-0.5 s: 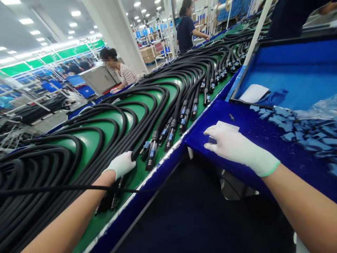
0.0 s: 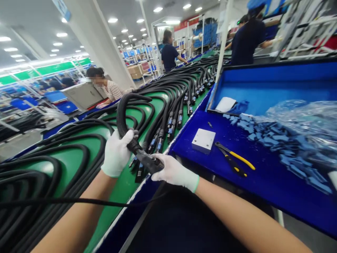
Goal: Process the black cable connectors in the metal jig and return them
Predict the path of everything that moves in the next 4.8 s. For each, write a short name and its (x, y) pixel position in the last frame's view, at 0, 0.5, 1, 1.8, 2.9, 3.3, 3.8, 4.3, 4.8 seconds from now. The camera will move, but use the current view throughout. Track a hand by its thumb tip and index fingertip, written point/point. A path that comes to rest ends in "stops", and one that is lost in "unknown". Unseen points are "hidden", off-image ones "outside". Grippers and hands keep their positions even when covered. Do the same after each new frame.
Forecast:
black corrugated hose with connector: (132, 144) (160, 150) (178, 142) (190, 144) (193, 136) (195, 143) (202, 129) (197, 119) (193, 110)
yellow-handled pliers: (233, 158) (229, 153) (217, 149) (217, 151) (250, 159) stops
left hand: (132, 131)/(130, 128) (180, 149)/(182, 147) (199, 135)/(198, 133) (212, 143)/(213, 142) (217, 132)/(223, 128) (216, 149)/(226, 152) (215, 151)/(212, 147) unknown
right hand: (153, 182)/(149, 161) (230, 161)/(235, 159) (214, 160)/(204, 149) (216, 157)/(210, 151) (223, 165)/(225, 143) (219, 159)/(221, 137) (224, 158)/(228, 144) (322, 183)/(316, 180) (270, 152)/(268, 149)

